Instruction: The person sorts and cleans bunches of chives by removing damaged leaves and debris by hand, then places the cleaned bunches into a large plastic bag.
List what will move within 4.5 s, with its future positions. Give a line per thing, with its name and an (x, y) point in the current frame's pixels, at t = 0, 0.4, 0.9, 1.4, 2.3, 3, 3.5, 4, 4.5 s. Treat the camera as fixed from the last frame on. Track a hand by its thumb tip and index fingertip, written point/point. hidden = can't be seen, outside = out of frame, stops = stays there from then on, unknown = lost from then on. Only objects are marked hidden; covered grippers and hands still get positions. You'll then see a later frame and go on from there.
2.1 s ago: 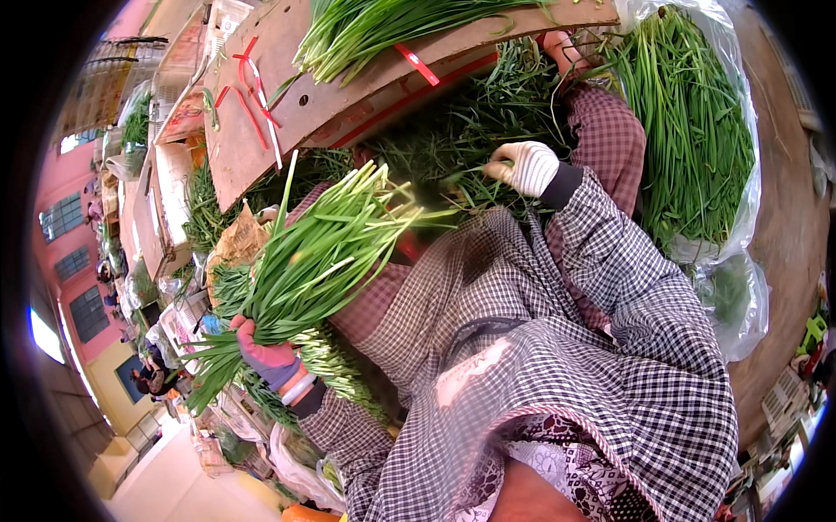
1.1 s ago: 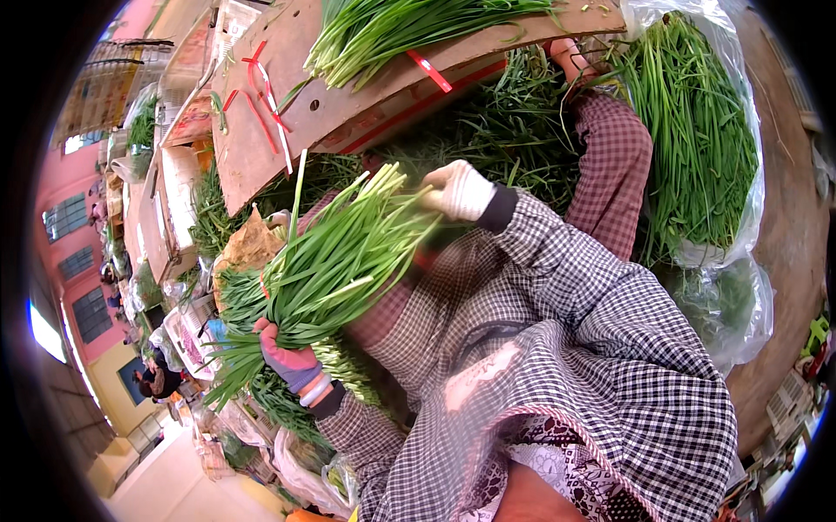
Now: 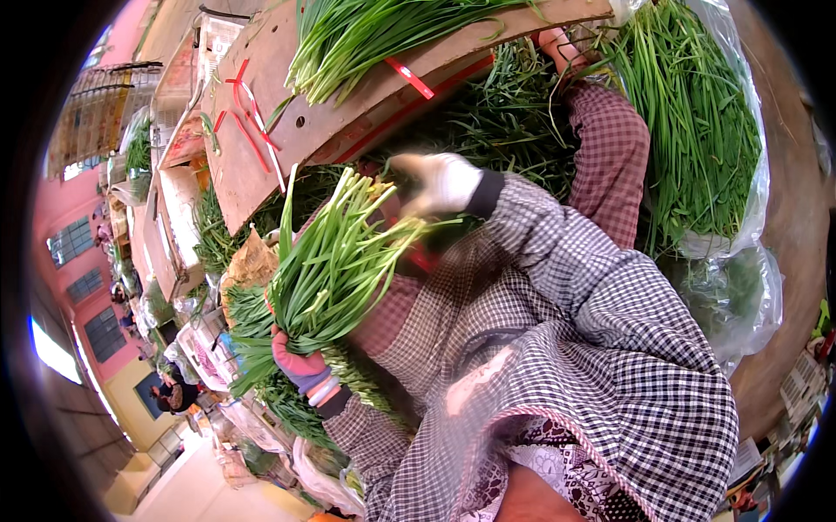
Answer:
bunch of green chives: (327, 274) (327, 269) (330, 249) (344, 240) (349, 234) (350, 244) (353, 241) stops
left hand: (281, 335)/(276, 319) (285, 326)/(281, 306) (290, 300)/(293, 284) (288, 291)/(293, 274) (286, 285)/(284, 266) (287, 302)/(280, 287) (289, 299)/(281, 283) (292, 300)/(290, 281) (294, 298)/(291, 283)
right hand: (405, 213)/(398, 166) (451, 149)/(456, 147) (403, 197)/(400, 191) (461, 133)/(462, 112) (536, 110)/(533, 95) (429, 151)/(424, 145) (430, 156)/(428, 142) (418, 159)/(418, 137) (539, 99)/(537, 88)

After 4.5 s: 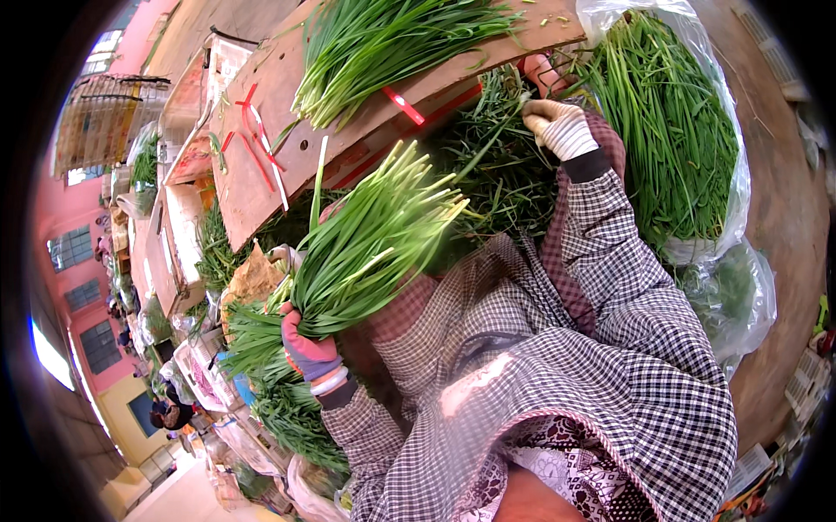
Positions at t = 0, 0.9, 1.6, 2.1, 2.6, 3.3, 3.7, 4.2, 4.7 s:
right hand: (518, 121)/(517, 112) (443, 199)/(440, 193) (421, 224)/(421, 208) (410, 212)/(408, 212) (488, 157)/(493, 167) (445, 213)/(440, 196) (447, 189)/(443, 181) (532, 151)/(527, 147) (425, 230)/(434, 218)

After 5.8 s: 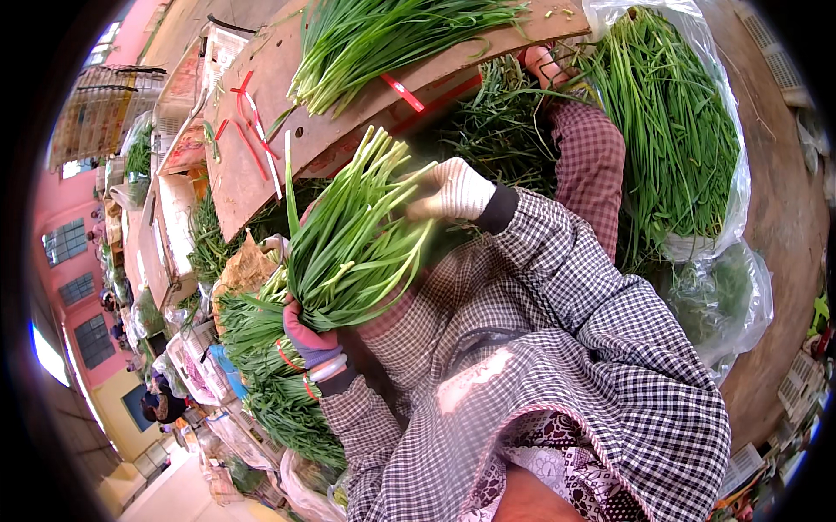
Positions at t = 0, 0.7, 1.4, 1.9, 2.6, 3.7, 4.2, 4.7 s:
bunch of green chives: (345, 245) (348, 236) (358, 230) (357, 236) (355, 239) (354, 248) (356, 242) (366, 229)
left hand: (294, 300)/(292, 287) (297, 296)/(299, 281) (298, 289)/(293, 274) (299, 293)/(295, 278) (297, 297)/(294, 279) (295, 296)/(295, 277) (290, 292)/(290, 274) (293, 287)/(295, 269)
right hand: (411, 211)/(394, 187) (440, 176)/(433, 153) (427, 176)/(430, 162) (457, 155)/(453, 153) (406, 200)/(405, 192) (522, 144)/(512, 109) (411, 140)/(412, 136) (473, 221)/(467, 228)

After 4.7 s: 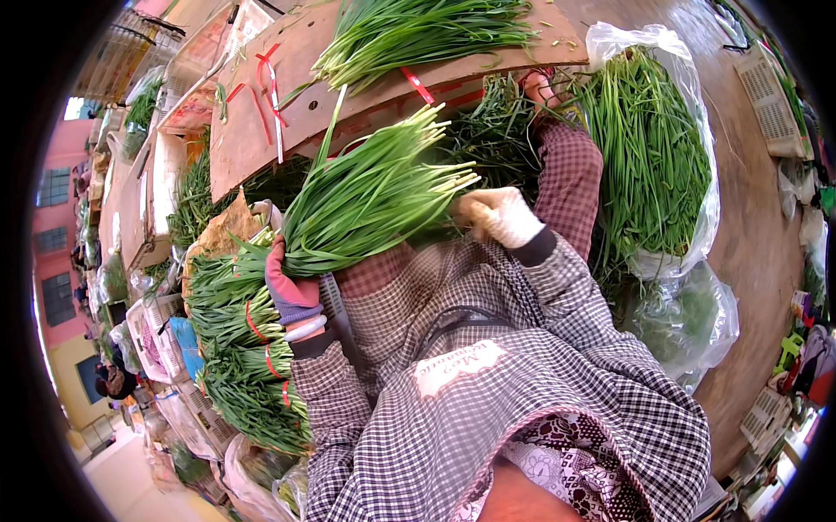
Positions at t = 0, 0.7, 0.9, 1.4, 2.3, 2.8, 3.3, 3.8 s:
bunch of green chives: (358, 205) (349, 209) (346, 208) (349, 208) (303, 122) (505, 98) (504, 107) (516, 117)
left hand: (277, 248)/(282, 232) (274, 250)/(280, 235) (274, 249)/(280, 234) (270, 252)/(276, 237) (278, 119)/(283, 83) (314, 147)/(317, 127) (434, 196)/(424, 173) (407, 189)/(418, 193)
right hand: (466, 202)/(458, 210) (487, 186)/(482, 185) (447, 175)/(440, 177) (505, 163)/(508, 165) (334, 180)/(330, 109) (516, 33)/(503, 21) (531, 40)/(506, 26) (527, 59)/(519, 50)

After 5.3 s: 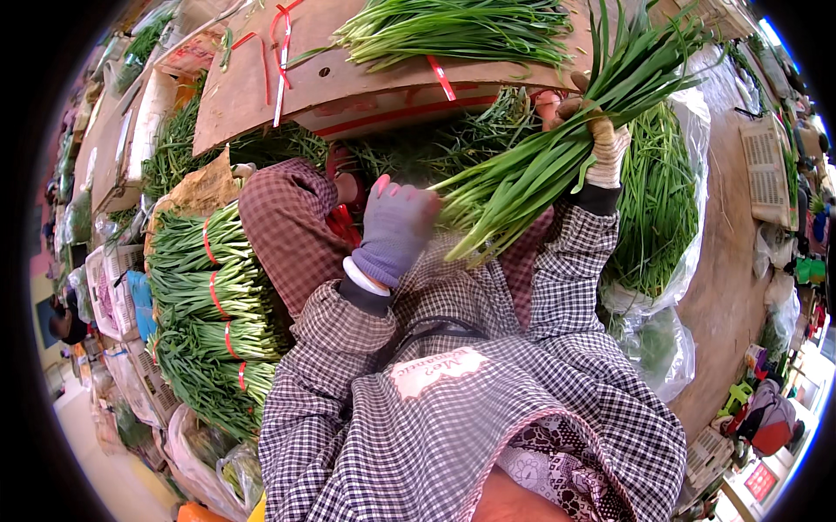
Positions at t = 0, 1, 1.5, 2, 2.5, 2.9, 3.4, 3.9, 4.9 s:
bunch of green chives: (551, 151) (445, 87) (454, 84) (461, 87) (457, 90) (454, 89) (460, 97) stops
left hand: (428, 206)/(431, 198) (450, 162)/(486, 164) (456, 157)/(477, 151) (436, 142)/(480, 146) (451, 146)/(482, 148) (458, 156)/(480, 155) (451, 170)/(484, 169) (434, 150)/(477, 152) (474, 172)/(486, 171)
right hand: (591, 105)/(582, 83) (486, 55)/(486, 53) (479, 140)/(479, 144) (472, 175)/(488, 169) (467, 158)/(475, 156) (455, 151)/(463, 149) (490, 102)/(492, 101) (471, 167)/(480, 150) (520, 179)/(538, 155)

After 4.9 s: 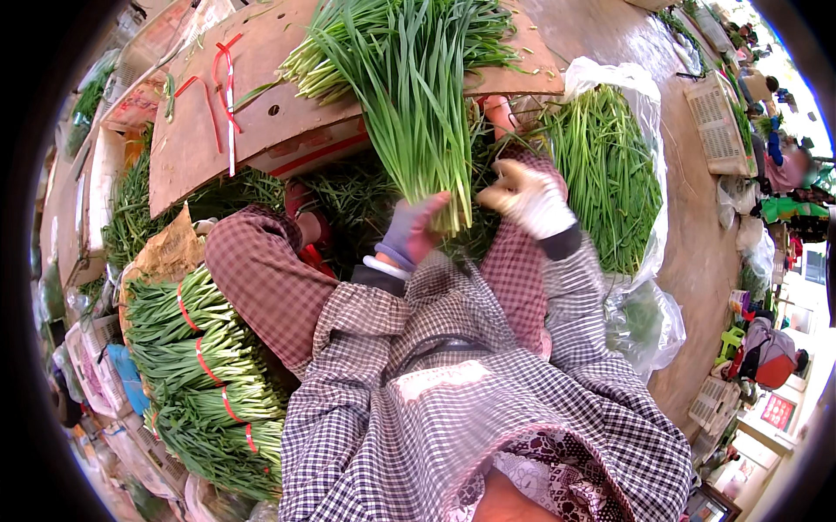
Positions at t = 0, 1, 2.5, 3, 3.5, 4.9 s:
bunch of green chives: (418, 115) (418, 110) (437, 124) (449, 123) (450, 131) (426, 151)
left hand: (438, 193)/(449, 189) (414, 191)/(450, 189) (439, 229)/(431, 211) (447, 226)/(445, 218) (450, 225)/(449, 225) (428, 258)/(423, 258)
right hand: (486, 192)/(499, 164) (466, 179)/(469, 166) (428, 205)/(430, 185) (438, 203)/(441, 185) (452, 216)/(462, 210) (487, 90)/(479, 79)

